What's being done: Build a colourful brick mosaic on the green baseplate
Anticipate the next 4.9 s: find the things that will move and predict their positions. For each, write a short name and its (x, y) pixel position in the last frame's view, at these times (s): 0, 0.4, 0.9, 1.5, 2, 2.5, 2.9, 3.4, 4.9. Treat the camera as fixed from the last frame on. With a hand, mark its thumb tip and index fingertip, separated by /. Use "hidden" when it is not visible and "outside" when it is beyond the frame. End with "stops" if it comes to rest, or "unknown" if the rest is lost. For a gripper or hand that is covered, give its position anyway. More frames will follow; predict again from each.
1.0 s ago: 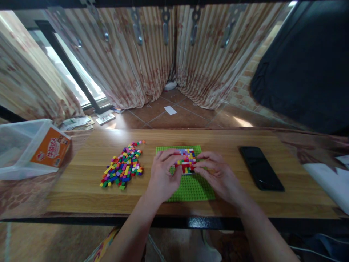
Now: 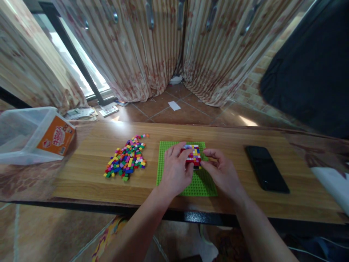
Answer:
pink brick: (198, 161) (198, 161) (198, 159) (206, 157) (207, 159) (204, 159) (204, 158) (203, 155) (202, 156)
left hand: (191, 163)/(193, 151) (191, 164)/(195, 152) (187, 161)/(193, 150) (149, 140)/(151, 133) (150, 149)/(153, 153) (139, 138)/(139, 133) (139, 146)/(144, 144) (166, 148)/(166, 140) (184, 158)/(186, 151)
right hand: (201, 160)/(202, 154) (197, 162)/(198, 157) (198, 161)/(197, 156) (207, 157)/(205, 155) (208, 158)/(206, 157) (206, 158)/(204, 158) (206, 158)/(203, 157) (205, 155)/(201, 154) (203, 157)/(200, 157)

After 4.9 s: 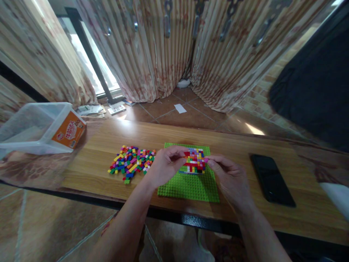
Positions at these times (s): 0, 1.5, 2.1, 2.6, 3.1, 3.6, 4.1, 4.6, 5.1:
pink brick: (206, 160) (202, 163) (198, 164) (182, 168) (181, 168) (181, 166) stops
left hand: (188, 161)/(191, 154) (184, 162)/(190, 156) (180, 160)/(184, 156) (175, 168)/(178, 170) (175, 171)/(181, 174) (175, 171)/(182, 173) (175, 172)/(182, 174) (175, 169)/(180, 170) (185, 167)/(186, 161)
right hand: (207, 161)/(204, 161) (203, 164)/(201, 161) (201, 167)/(196, 165) (185, 170)/(182, 172) (182, 169)/(180, 172) (186, 171)/(180, 168) (185, 171)/(179, 169) (188, 169)/(182, 165) (184, 170)/(183, 166)

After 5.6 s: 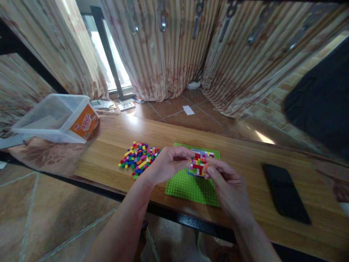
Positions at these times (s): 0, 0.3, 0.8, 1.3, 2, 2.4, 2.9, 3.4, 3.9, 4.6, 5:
orange brick: (206, 167) (209, 168) (198, 170) (195, 168) (194, 168) (194, 167) (195, 166) hidden hidden hidden hidden
left hand: (194, 165)/(196, 161) (186, 160)/(191, 158) (185, 165)/(192, 167) (186, 172)/(191, 173) (185, 172)/(192, 172) (185, 172)/(192, 172) (186, 166)/(187, 167) (195, 168)/(200, 165) (197, 167)/(201, 157) (188, 162)/(191, 163) (191, 163)/(193, 164)
right hand: (208, 168)/(206, 163) (211, 170)/(207, 166) (201, 172)/(198, 171) (197, 170)/(195, 170) (197, 172)/(193, 168) (196, 177)/(193, 168) (210, 170)/(206, 162) (203, 172)/(196, 165) (201, 172)/(196, 168) (200, 170)/(197, 169) (199, 168)/(197, 169)

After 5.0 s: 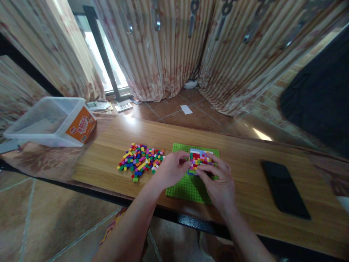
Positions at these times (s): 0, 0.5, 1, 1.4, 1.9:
left hand: (191, 163)/(193, 164) (195, 165)/(192, 154) (195, 163)/(192, 155) (200, 167)/(194, 156) (195, 155)/(192, 153)
right hand: (198, 168)/(197, 169) (199, 169)/(198, 171) (197, 173)/(201, 170) (202, 172)/(206, 172) (206, 173)/(206, 170)

